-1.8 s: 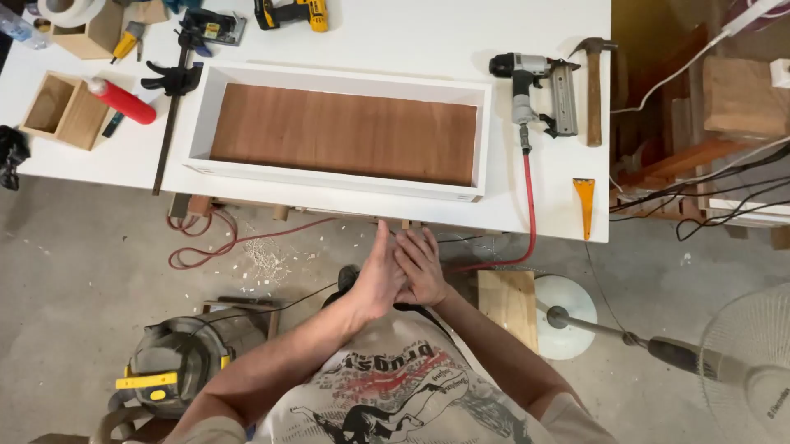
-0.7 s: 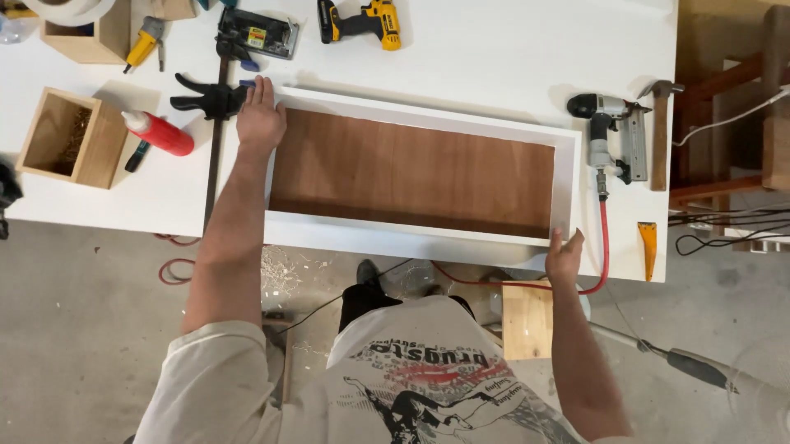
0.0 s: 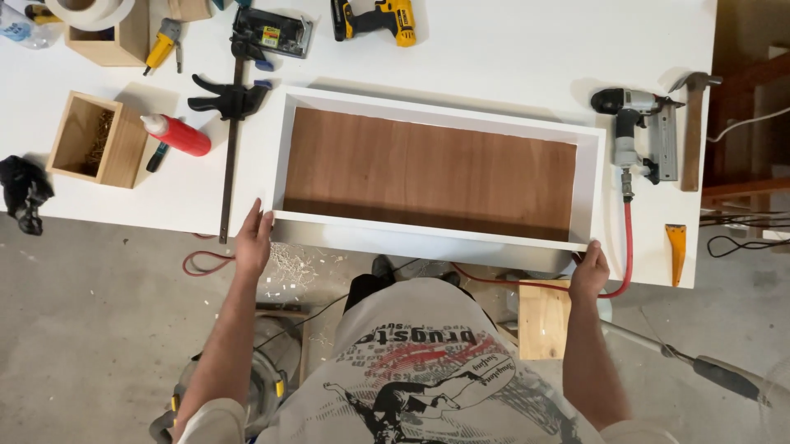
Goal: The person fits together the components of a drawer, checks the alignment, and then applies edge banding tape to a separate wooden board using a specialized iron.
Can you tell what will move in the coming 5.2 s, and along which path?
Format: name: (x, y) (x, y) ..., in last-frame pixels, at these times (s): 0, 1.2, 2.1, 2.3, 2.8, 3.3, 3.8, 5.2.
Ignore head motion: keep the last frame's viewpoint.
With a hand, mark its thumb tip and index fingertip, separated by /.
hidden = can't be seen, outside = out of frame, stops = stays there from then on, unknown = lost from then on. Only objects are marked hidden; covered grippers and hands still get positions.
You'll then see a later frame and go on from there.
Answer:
left hand: (269, 213)/(258, 200) (283, 150)/(266, 144) (277, 130)/(268, 141) (278, 129)/(270, 144) (283, 128)/(274, 144) stops
right hand: (599, 246)/(593, 244) (574, 181)/(581, 176) (578, 180)/(585, 180) (579, 178)/(584, 183) (585, 173)/(596, 180) (586, 173)/(593, 187) stops

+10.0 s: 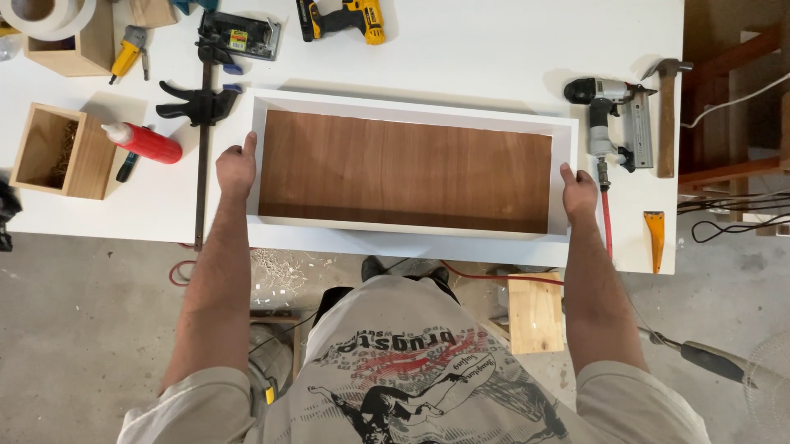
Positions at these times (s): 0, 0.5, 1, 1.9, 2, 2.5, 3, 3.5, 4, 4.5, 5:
white drawer with brown plywood bottom: (406, 168) (406, 168) (405, 168) (391, 176) (390, 175) (388, 173) (398, 174) (409, 170) (407, 170) (394, 172) (402, 178)
left hand: (255, 133)/(247, 154) (254, 132)/(246, 153) (255, 131)/(246, 153) (228, 142)/(227, 143) (212, 166)/(212, 171) (256, 226)/(226, 237) (247, 223)/(216, 236) (233, 220)/(223, 213) (344, 240)/(339, 231) (277, 231)/(280, 223) (238, 229)/(235, 222)
right hand: (558, 167)/(569, 179) (559, 167)/(568, 180) (559, 167)/(567, 180) (580, 175)/(574, 184) (593, 196)/(580, 202) (545, 245)/(560, 245) (552, 244)/(575, 250) (554, 241)/(564, 238) (453, 254)/(453, 246) (502, 246)/(494, 239) (570, 248)/(567, 244)

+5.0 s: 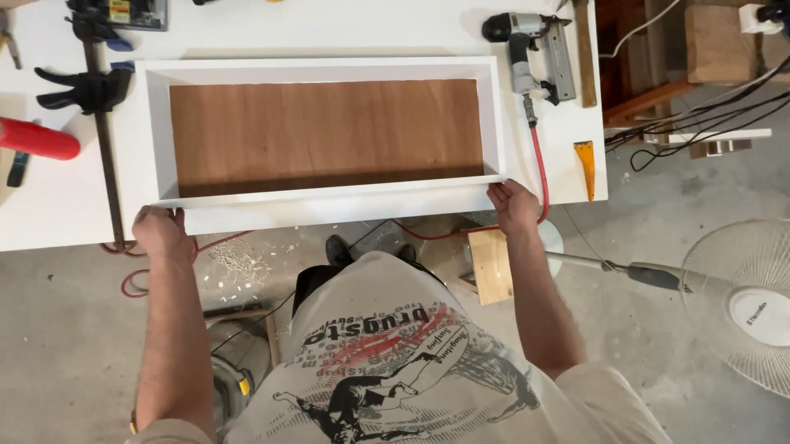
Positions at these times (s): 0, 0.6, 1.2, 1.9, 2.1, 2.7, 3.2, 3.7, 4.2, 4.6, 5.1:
white drawer with brown plywood bottom: (327, 134) (327, 135) (302, 93) (370, 75) (339, 132) (342, 157) (336, 149) (341, 145) (349, 140) (343, 147) (339, 149)
left hand: (164, 215)/(159, 207) (320, 173)/(332, 201) (311, 175)/(318, 191) outside (377, 50)/(371, 47) (357, 92)/(359, 84) (269, 192)/(265, 196) (198, 241)/(173, 232) (194, 223)/(170, 222) (188, 223)/(171, 219) (174, 217)/(163, 228)
right hand: (506, 182)/(504, 180) (350, 85)/(350, 58) (366, 37)/(378, 38) (389, 163)/(390, 185) (370, 193)/(367, 211) (357, 201)/(353, 219) (470, 227)/(474, 228) (489, 195)/(506, 193) (502, 190)/(523, 191) (511, 190)/(532, 188) (518, 192)/(523, 190)

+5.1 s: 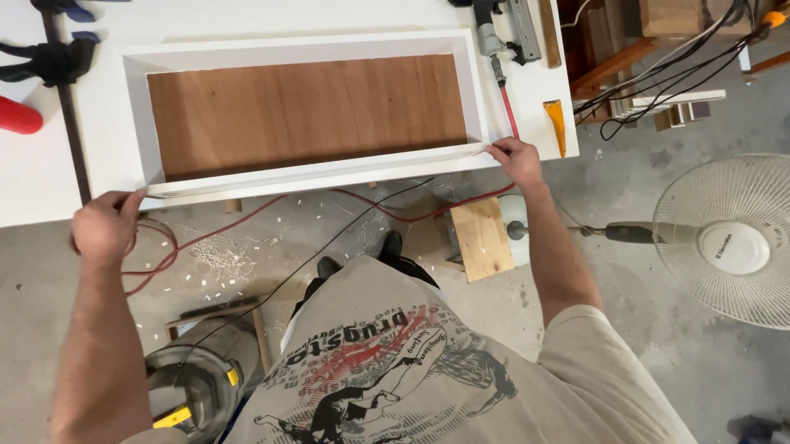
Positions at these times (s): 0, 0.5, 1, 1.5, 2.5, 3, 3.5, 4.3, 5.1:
left hand: (142, 190)/(132, 204) (254, 193)/(230, 188) (325, 188)/(324, 183) (285, 188)/(281, 167) (289, 191)/(292, 185) (285, 192)/(289, 187) (285, 182)/(286, 178) (334, 190)/(336, 185) (368, 246)/(361, 185)
right hand: (487, 148)/(493, 147) (421, 163)/(424, 160) (340, 193)/(347, 193) (390, 167)/(391, 157) (396, 178)/(385, 169) (395, 176)/(385, 169) (393, 174)/(388, 162) (365, 179)/(355, 187) (351, 175)/(313, 184)

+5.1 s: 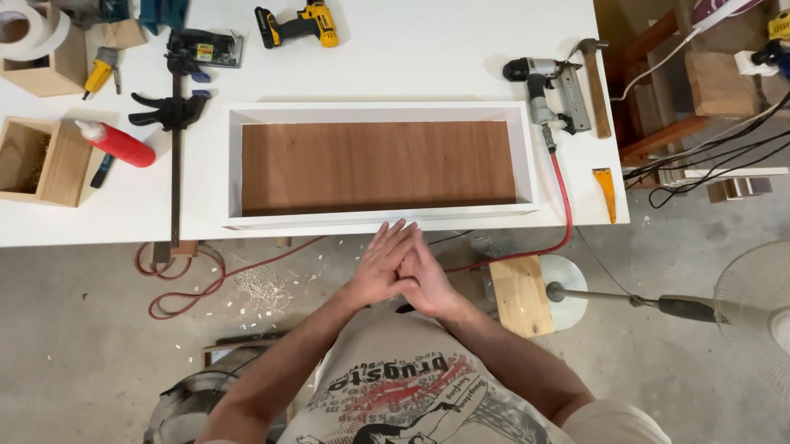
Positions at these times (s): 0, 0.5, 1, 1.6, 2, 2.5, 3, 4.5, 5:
white drawer with brown plywood bottom: (378, 166) (378, 166) (385, 163) (382, 168) (381, 169) (372, 159) (362, 181) (363, 183) (377, 168)
left hand: (421, 291)/(420, 232) (325, 253)/(323, 266) (236, 179)/(224, 177) (246, 196)/(221, 201) (245, 195)/(227, 198) (234, 176)/(213, 182) (234, 176)/(207, 190) (233, 177)/(213, 199) (237, 172)/(226, 187)
right hand: (415, 223)/(377, 227) (436, 249)/(440, 252) (530, 164)/(539, 167) (510, 177)/(523, 176) (517, 173)/(530, 176) (515, 162)/(520, 168) (538, 73)/(540, 79) outside (522, 50)/outside

